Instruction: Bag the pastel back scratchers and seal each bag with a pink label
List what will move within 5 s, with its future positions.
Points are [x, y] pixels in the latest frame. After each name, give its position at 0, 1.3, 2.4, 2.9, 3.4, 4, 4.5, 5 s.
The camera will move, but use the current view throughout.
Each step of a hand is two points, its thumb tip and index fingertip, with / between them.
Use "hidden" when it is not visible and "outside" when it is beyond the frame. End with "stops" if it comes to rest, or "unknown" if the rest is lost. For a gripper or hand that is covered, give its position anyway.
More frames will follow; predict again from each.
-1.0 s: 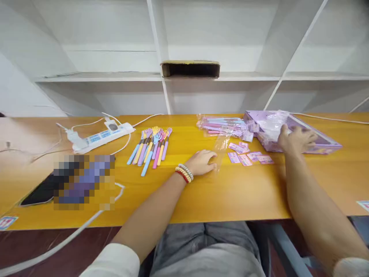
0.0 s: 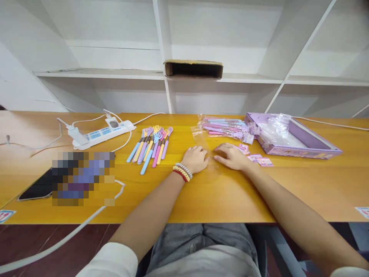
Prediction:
light blue telescopic back scratcher: [150, 154] hidden [149, 153] [189, 138] [219, 143] [224, 130] [232, 131] [223, 133]
left hand: [210, 158]/[207, 154] [161, 141]/[154, 140] [167, 141]/[157, 139] [189, 140]/[193, 136] [210, 149]/[208, 147] [184, 134]/[184, 133] [156, 130]/[157, 128] unknown
right hand: [216, 158]/[214, 152] [217, 165]/[211, 157] [216, 166]/[211, 157] [215, 158]/[212, 151] [234, 136]/[233, 144] [281, 120]/[274, 129] [330, 131]/[327, 135] [323, 131]/[322, 129]

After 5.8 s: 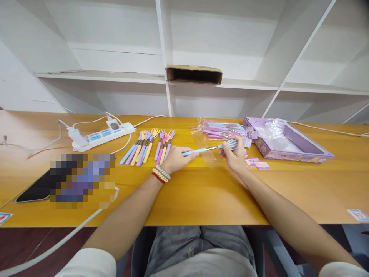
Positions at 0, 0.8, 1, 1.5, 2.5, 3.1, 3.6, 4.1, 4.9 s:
light blue telescopic back scratcher: [209, 149] [235, 136] [231, 136] [214, 140] [209, 134] [228, 137] [213, 147] [209, 141] [217, 147]
left hand: [197, 154]/[195, 156] [152, 135]/[154, 131] [148, 134]/[148, 132] [149, 132]/[150, 140] [168, 137]/[168, 134] [149, 135]/[149, 132] [198, 152]/[195, 155] [201, 147]/[194, 155] [212, 155]/[211, 159]
right hand: [224, 143]/[229, 140] [335, 134]/[330, 138] [337, 140]/[329, 141] [281, 132]/[282, 135] [255, 129]/[251, 130] [324, 137]/[317, 138] [230, 140]/[232, 138] [224, 131]/[227, 128] [224, 138]/[224, 145]

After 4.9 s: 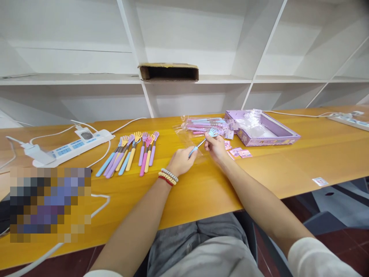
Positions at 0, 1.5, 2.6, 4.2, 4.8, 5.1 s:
light blue telescopic back scratcher: [201, 144] [217, 137] [202, 148] [204, 143] stops
clear plastic bag: [190, 144] [190, 144] [182, 143] [185, 137] [178, 129] [175, 118]
left hand: [197, 152]/[197, 156] [214, 173]/[215, 160] [199, 161]/[198, 158] [189, 143]/[189, 141] [192, 148]/[184, 140] [195, 152]/[186, 138]
right hand: [206, 134]/[207, 140] [211, 133]/[206, 134] [197, 145]/[201, 152] [196, 149]/[202, 148] [197, 151]/[203, 149] [196, 147]/[203, 148]

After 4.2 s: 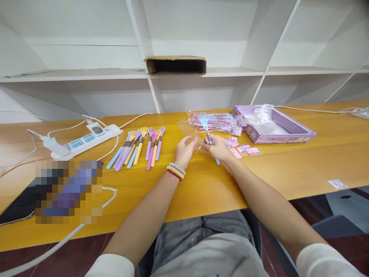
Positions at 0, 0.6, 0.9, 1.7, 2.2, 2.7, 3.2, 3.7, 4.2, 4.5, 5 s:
light blue telescopic back scratcher: [210, 139] [209, 139] [211, 139] [204, 144] [202, 144] [204, 145] [203, 145] [200, 145] [191, 145] [192, 144] [188, 144]
clear plastic bag: [191, 132] [184, 125] [181, 113] [163, 116] [164, 117] [167, 131] [169, 131] [164, 113] [151, 116] [168, 117] [167, 126]
left hand: [195, 139]/[195, 137] [197, 144]/[190, 136] [201, 148]/[192, 134] [182, 134]/[178, 129] [183, 133]/[184, 135] [187, 133]/[189, 134] [184, 132]/[191, 137] [186, 134]/[186, 130] [173, 128]/[173, 129] [190, 137]/[187, 135] [175, 130]/[174, 130]
right hand: [202, 145]/[208, 144] [203, 147]/[209, 146] [202, 143]/[210, 144] [203, 144]/[209, 151] [201, 146]/[206, 152] [201, 144]/[205, 150] [201, 145]/[204, 151] [199, 147]/[202, 153] [199, 156]/[204, 156] [196, 153]/[199, 155] [196, 154]/[200, 155]

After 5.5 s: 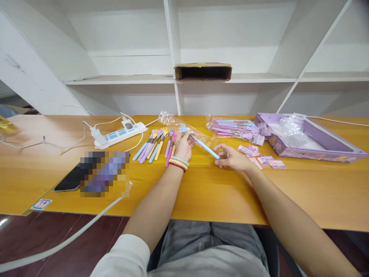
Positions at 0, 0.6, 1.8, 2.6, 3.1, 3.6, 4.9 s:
light blue telescopic back scratcher: [199, 142] [197, 143] [203, 139] [211, 139] [203, 142] [203, 142] [206, 132]
clear plastic bag: [188, 132] [187, 134] [202, 139] [211, 140] [202, 143] [202, 142] [203, 129]
left hand: [190, 130]/[189, 133] [188, 131]/[187, 134] [208, 140]/[203, 137] [218, 148]/[210, 141] [209, 143]/[197, 138] [208, 145]/[198, 138] [219, 150]/[215, 142]
right hand: [216, 163]/[216, 152] [215, 163]/[217, 156] [213, 160]/[215, 144] [211, 158]/[216, 144] [214, 157]/[213, 147] [213, 155]/[211, 156] [217, 149]/[221, 148]

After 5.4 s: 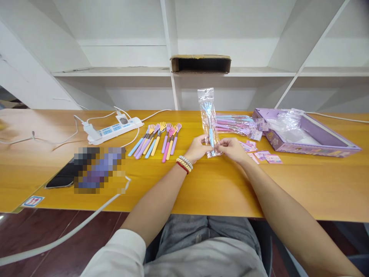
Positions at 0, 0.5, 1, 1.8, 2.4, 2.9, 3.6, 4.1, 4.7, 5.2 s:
light blue telescopic back scratcher: [210, 129] [213, 132] [214, 133] [214, 133] [214, 133] [215, 132] [215, 133] [212, 129] [210, 129] [209, 138]
clear plastic bag: [209, 123] [213, 127] [214, 127] [215, 128] [214, 128] [216, 126] [215, 128] [212, 124] [208, 123] [208, 134]
left hand: [214, 150]/[216, 141] [213, 152]/[217, 144] [216, 155]/[217, 142] [216, 156]/[218, 143] [214, 155]/[217, 143] [214, 155]/[217, 143] [214, 155]/[218, 143] [215, 152]/[215, 138] [213, 151]/[215, 142] [213, 153]/[212, 149]
right hand: [217, 149]/[217, 149] [216, 151]/[216, 154] [217, 152]/[218, 154] [217, 154]/[217, 155] [216, 153]/[216, 155] [218, 154]/[215, 154] [219, 154]/[217, 155] [217, 153]/[215, 151] [213, 155]/[211, 149] [213, 148]/[217, 154]

